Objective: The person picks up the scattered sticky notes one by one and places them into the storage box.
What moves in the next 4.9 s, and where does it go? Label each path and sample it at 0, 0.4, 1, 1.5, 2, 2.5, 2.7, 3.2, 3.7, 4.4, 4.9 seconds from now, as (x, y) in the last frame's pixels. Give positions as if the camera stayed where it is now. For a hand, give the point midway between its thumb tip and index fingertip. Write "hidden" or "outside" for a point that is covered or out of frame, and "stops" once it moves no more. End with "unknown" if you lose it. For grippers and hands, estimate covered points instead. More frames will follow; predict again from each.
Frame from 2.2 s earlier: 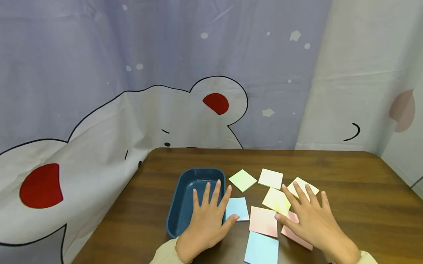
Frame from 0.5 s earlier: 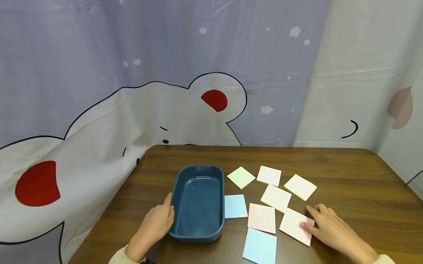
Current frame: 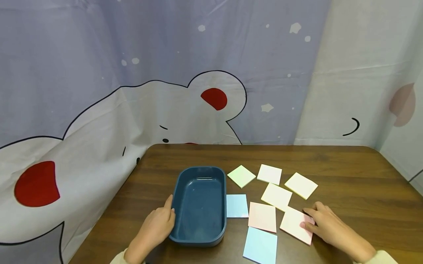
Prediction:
pink sticky note pad: (297, 225) (297, 225) (297, 231) (297, 234) (298, 238) (294, 229) (286, 223) (261, 207) (239, 201) (209, 205) (199, 215)
right hand: (300, 216) (299, 218) (300, 222) (300, 226) (303, 226) (300, 214) (291, 207) (266, 193) (245, 188) (214, 192) (204, 201)

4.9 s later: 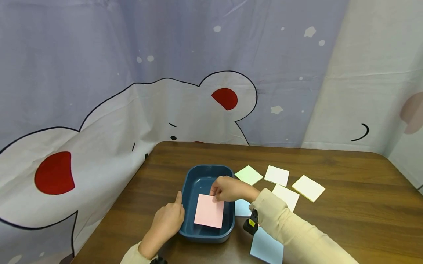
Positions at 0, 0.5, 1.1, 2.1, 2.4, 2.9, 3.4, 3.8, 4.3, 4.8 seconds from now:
pink sticky note pad: (210, 211) (207, 222) stops
right hand: (213, 199) (210, 210) (213, 212) (212, 212) (213, 210) (213, 207) (223, 204) (242, 206) (261, 216) (267, 229)

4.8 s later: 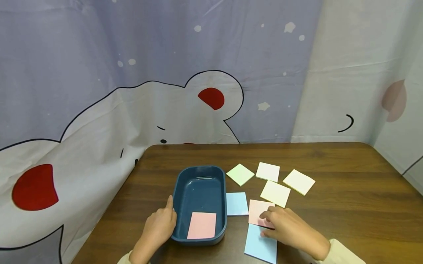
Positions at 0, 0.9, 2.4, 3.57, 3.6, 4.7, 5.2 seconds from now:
light blue sticky note pad: (261, 244) (261, 244) (262, 245) (258, 246) (258, 246) (245, 226) (233, 216)
right hand: (260, 226) (263, 235) (266, 238) (262, 232) (262, 232) (251, 207) (241, 198)

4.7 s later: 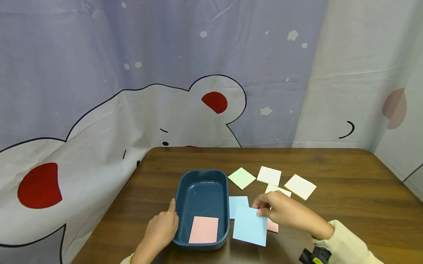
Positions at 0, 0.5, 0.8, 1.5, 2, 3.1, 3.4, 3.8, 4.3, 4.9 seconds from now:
light blue sticky note pad: (251, 226) (238, 215) (228, 210) (212, 210) (205, 220) (203, 228) stops
right hand: (253, 211) (243, 201) (234, 197) (217, 197) (210, 205) (208, 215) (209, 216) (211, 217) stops

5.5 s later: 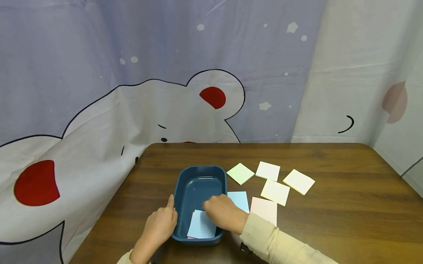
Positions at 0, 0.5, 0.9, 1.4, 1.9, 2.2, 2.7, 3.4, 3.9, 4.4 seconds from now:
right hand: (207, 211) (208, 207) (226, 200) (253, 202) (268, 204) (269, 205) (266, 208) stops

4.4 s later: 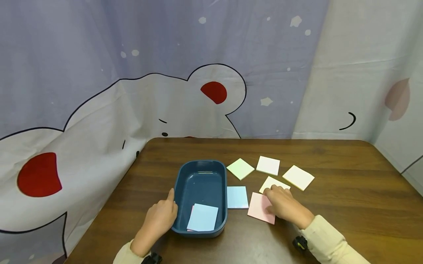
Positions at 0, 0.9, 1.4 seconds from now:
right hand: (265, 204) (266, 199) (265, 194)

